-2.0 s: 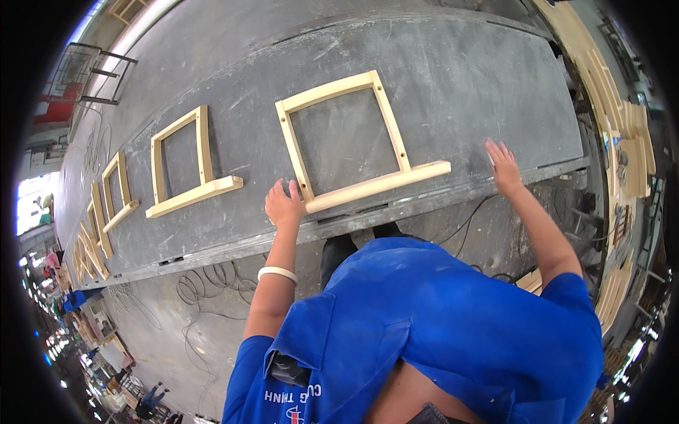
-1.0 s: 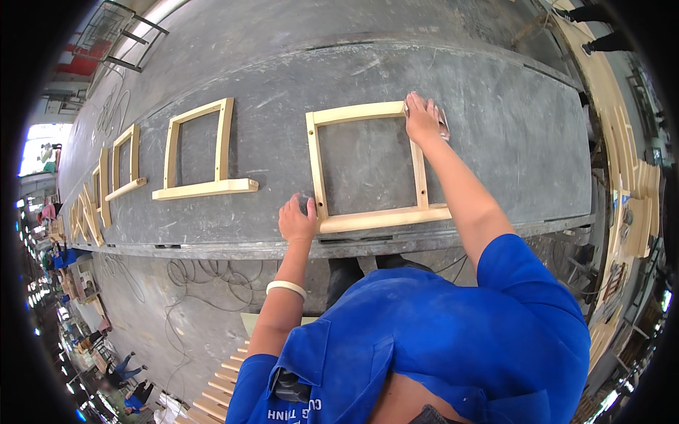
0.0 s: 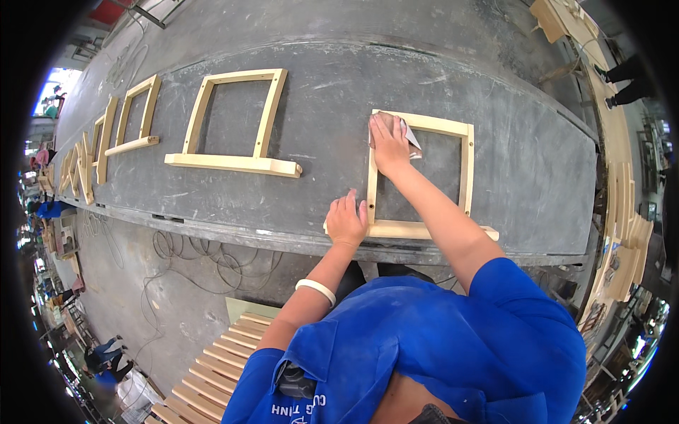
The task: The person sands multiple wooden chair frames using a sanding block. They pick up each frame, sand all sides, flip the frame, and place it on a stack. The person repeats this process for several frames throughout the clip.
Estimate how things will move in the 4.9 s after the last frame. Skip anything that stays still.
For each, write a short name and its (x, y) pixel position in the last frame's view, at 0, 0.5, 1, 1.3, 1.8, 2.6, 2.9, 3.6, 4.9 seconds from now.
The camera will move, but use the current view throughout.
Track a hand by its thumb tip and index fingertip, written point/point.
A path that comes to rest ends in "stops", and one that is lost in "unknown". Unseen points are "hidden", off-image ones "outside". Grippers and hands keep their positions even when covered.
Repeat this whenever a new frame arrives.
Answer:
light wooden chair side frame: (421, 178) (424, 179) (422, 181) (422, 179) (407, 171) (413, 213) (429, 220) (433, 208) (455, 175)
gray folded sandpaper: (401, 136) (403, 128) (404, 125) (404, 199) (494, 240) (487, 241) (520, 255) (496, 242) (473, 172)
left hand: (363, 203)/(353, 190) (367, 208)/(358, 190) (362, 210)/(350, 188) (359, 207)/(346, 186) (373, 161)/(356, 145) (375, 217)/(371, 208) (388, 236)/(384, 207) (366, 234)/(350, 196) (378, 210)/(356, 184)
right hand: (376, 134)/(374, 114) (377, 128)/(378, 109) (377, 134)/(372, 117) (383, 213)/(372, 198) (486, 245)/(487, 227) (472, 251)/(468, 235) (516, 257)/(517, 243) (486, 237)/(488, 223) (479, 177)/(480, 166)

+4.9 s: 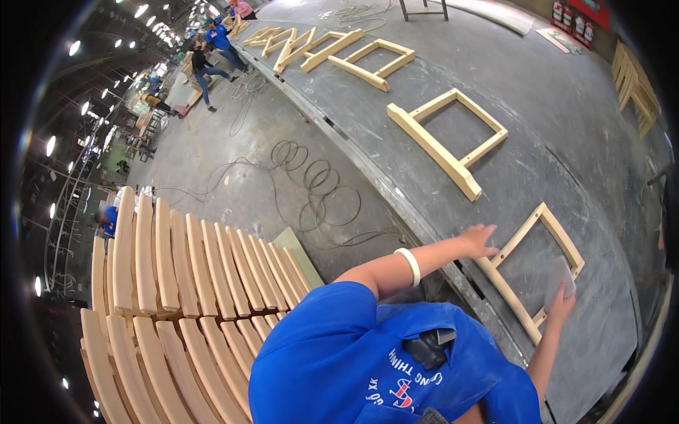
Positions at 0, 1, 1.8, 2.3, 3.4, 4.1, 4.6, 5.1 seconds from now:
gray folded sandpaper: (560, 280) (553, 193) (480, 58) (567, 110) (567, 106) (596, 153) (552, 214) (537, 200)
left hand: (492, 252)/(491, 226) (551, 187)/(545, 175) (466, 37)/(477, 34) (552, 105)/(550, 100) (559, 113)/(549, 108) (585, 164)/(579, 162) (554, 215)/(556, 213) (551, 229)/(552, 226)
right hand: (563, 284)/(566, 280) (461, 255)/(462, 238) (476, 247)/(483, 222) (493, 247)/(479, 218) (513, 269)/(484, 245) (492, 280)/(473, 264) (463, 296)/(458, 265) (485, 294)/(491, 280)

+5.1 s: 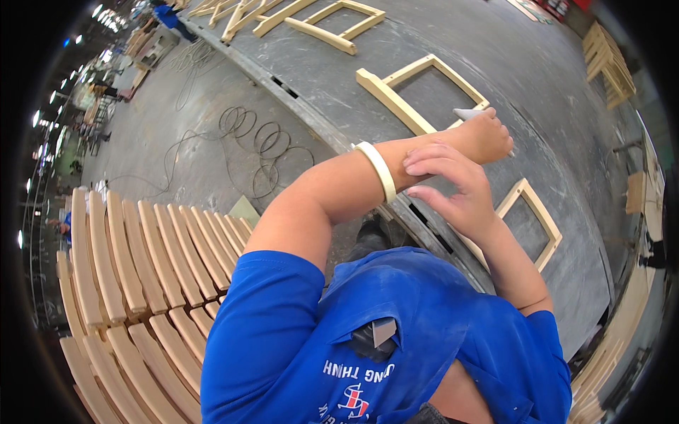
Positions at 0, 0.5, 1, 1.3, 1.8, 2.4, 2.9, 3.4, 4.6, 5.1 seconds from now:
light wooden chair side frame: (518, 233) (518, 233) (518, 233) (518, 233) (518, 233) (518, 233) (518, 233) (518, 233) (515, 243) (531, 243)
gray folded sandpaper: (472, 117) (491, 125) (518, 156) (523, 158) (525, 148) (477, 124) (390, 146) (384, 153) (457, 325) (432, 356)
left hand: (491, 145)/(492, 142) (503, 143)/(504, 142) (502, 150)/(505, 150) (506, 151)/(510, 151) (517, 143)/(519, 133) (470, 122)/(465, 111) (382, 144)/(377, 136) (375, 152)/(371, 144) (495, 219)/(494, 213) (516, 218)/(525, 204)
right hand: (411, 193)/(413, 175) (418, 188)/(425, 177) (430, 191)/(430, 180) (426, 203)/(436, 193) (419, 190)/(431, 186) (478, 214)/(481, 216) (456, 234)/(461, 232) (462, 232)/(464, 229) (463, 327)/(463, 323) (433, 359)/(433, 357)

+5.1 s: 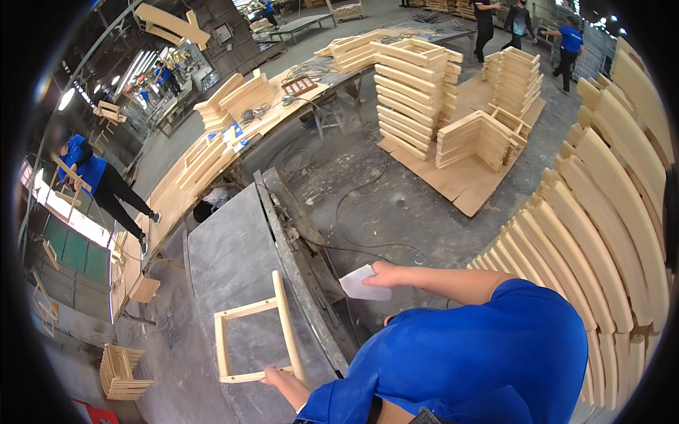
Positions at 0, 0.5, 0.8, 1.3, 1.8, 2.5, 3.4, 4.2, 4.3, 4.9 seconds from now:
light wooden chair side frame: (260, 339) (290, 265) (346, 205) (367, 111) (370, 45) (370, 69) (418, 51) (419, 44) (420, 44) (422, 50)
gray folded sandpaper: (364, 284) (343, 232) (349, 196) (376, 134) (394, 74) (388, 78) (442, 70) (434, 50) (434, 49) (430, 57)
left hand: (271, 368)/(260, 372) (253, 303)/(238, 272) (324, 210)/(334, 187) (364, 117)/(373, 107) (351, 87)/(330, 80) (358, 97)/(359, 98) (390, 64)/(392, 59) (401, 44)/(404, 45) (401, 45)/(404, 45) (404, 52)/(407, 56)
right hand: (362, 283)/(363, 279) (355, 239)/(355, 230) (361, 206)/(357, 196) (389, 137)/(385, 133) (405, 79)/(396, 69) (392, 81)/(388, 76) (446, 68)/(448, 70) (437, 46)/(441, 49) (437, 46)/(441, 49) (433, 55)/(436, 58)

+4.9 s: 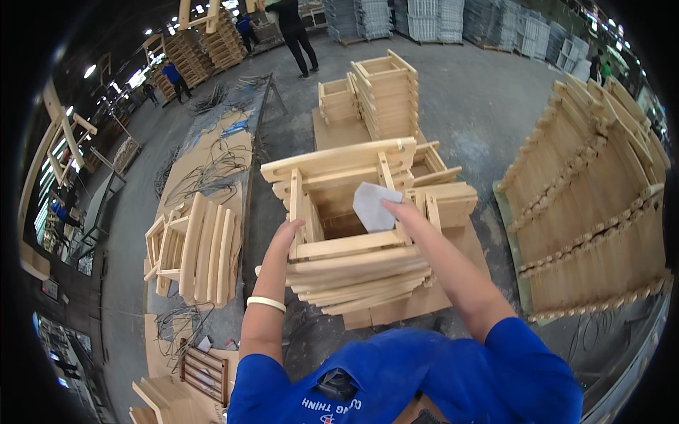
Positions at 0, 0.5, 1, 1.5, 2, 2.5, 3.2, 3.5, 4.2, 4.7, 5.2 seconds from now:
light wooden chair side frame: (342, 198) (347, 199) (346, 197) (345, 195) (358, 178) hidden hidden hidden hidden hidden hidden
gray folded sandpaper: (376, 206) (387, 202) (428, 188) (495, 374) (484, 402) outside (547, 395) (596, 367) (593, 420) outside outside
left hand: (303, 222)/(304, 220) (313, 223)/(311, 225) (311, 223)/(296, 212) (320, 216)/(297, 200) (378, 206)/(357, 200) (524, 272)/(528, 260) (580, 351)/(583, 350) (597, 363)/(597, 359) (610, 402)/(607, 402) unknown
right hand: (382, 200)/(381, 197) (391, 198)/(390, 195) (441, 190)/(438, 180) (500, 368)/(500, 365) (489, 396)/(490, 399) outside (550, 396)/(546, 398) (600, 370)/(598, 368) unknown

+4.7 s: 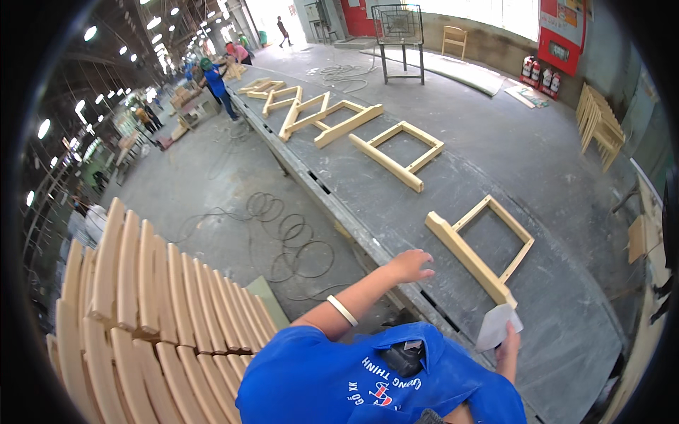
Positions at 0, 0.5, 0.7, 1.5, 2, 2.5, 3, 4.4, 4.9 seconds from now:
gray folded sandpaper: (498, 326) (483, 341) (490, 358) (517, 323) (516, 325) (520, 324) (525, 334) (459, 417) (454, 421)
left hand: (430, 273)/(428, 260) (464, 264)/(472, 248) (471, 269)/(479, 254) (255, 157)/(231, 155) (414, 227)/(406, 210) (448, 268)/(438, 239) (448, 271)/(440, 240) (429, 250)/(435, 228) (470, 291)/(481, 276)
right hand: (508, 322)/(505, 316) (492, 337)/(490, 334) (496, 351)/(499, 348) (507, 331)/(514, 312) (508, 326)/(516, 309) (508, 325)/(517, 310) (513, 330)/(521, 316) (465, 405)/(469, 409) (463, 408)/(469, 411)

